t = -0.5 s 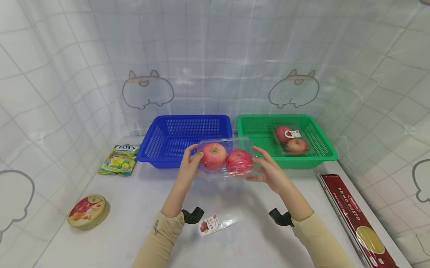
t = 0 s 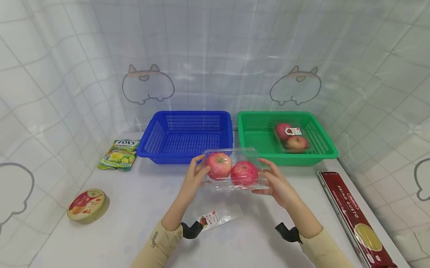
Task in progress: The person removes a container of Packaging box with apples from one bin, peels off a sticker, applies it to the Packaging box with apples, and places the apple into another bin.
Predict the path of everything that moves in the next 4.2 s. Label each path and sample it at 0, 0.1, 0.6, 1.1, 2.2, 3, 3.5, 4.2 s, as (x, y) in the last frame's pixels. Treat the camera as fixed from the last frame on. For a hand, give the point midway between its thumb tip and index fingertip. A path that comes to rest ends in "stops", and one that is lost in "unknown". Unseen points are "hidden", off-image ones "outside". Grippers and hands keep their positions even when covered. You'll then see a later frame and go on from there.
clear plastic box with two apples: (232, 169) (233, 172) (233, 182) stops
white and red fruit sticker: (210, 220) (210, 220) (210, 220) (210, 220) (210, 220) (216, 228) (217, 222) (223, 221)
clear sticker backing strip: (222, 217) (222, 217) (222, 217) (222, 217) (222, 217) (225, 228) (223, 228) (215, 225)
left hand: (201, 162) (203, 167) (205, 176) (206, 175) (201, 200) (210, 231) (211, 222) (209, 219)
right hand: (254, 167) (255, 170) (254, 179) (251, 179) (252, 179) (216, 215) (212, 222) (212, 223)

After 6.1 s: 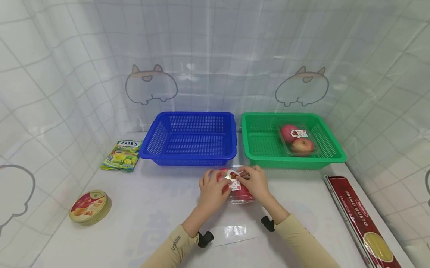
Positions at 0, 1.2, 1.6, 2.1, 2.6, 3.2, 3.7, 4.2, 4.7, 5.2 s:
clear plastic box with two apples: (235, 185) (235, 185) (235, 185) (236, 187) (240, 186) (245, 183) (248, 181) (242, 165) (247, 157) (259, 144)
white and red fruit sticker: (234, 181) (234, 181) (234, 181) (234, 183) (240, 183) (246, 177) (249, 175) (243, 160) (249, 152) (261, 138)
left hand: (225, 187) (221, 179) (212, 176) (211, 178) (205, 175) (214, 178) (221, 182) (218, 171) (224, 162) (234, 148)
right hand: (231, 176) (237, 180) (252, 175) (250, 176) (256, 169) (253, 153) (256, 144) (264, 156) (264, 161) (275, 148)

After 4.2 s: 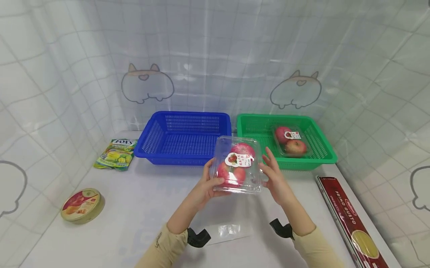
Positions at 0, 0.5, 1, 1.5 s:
clear plastic box with two apples: (238, 165) (243, 157) (254, 145) (263, 132)
white and red fruit sticker: (239, 159) (244, 152) (257, 139) (265, 125)
left hand: (214, 170) (220, 161) (230, 148) (236, 151)
right hand: (259, 156) (259, 161) (270, 148) (276, 133)

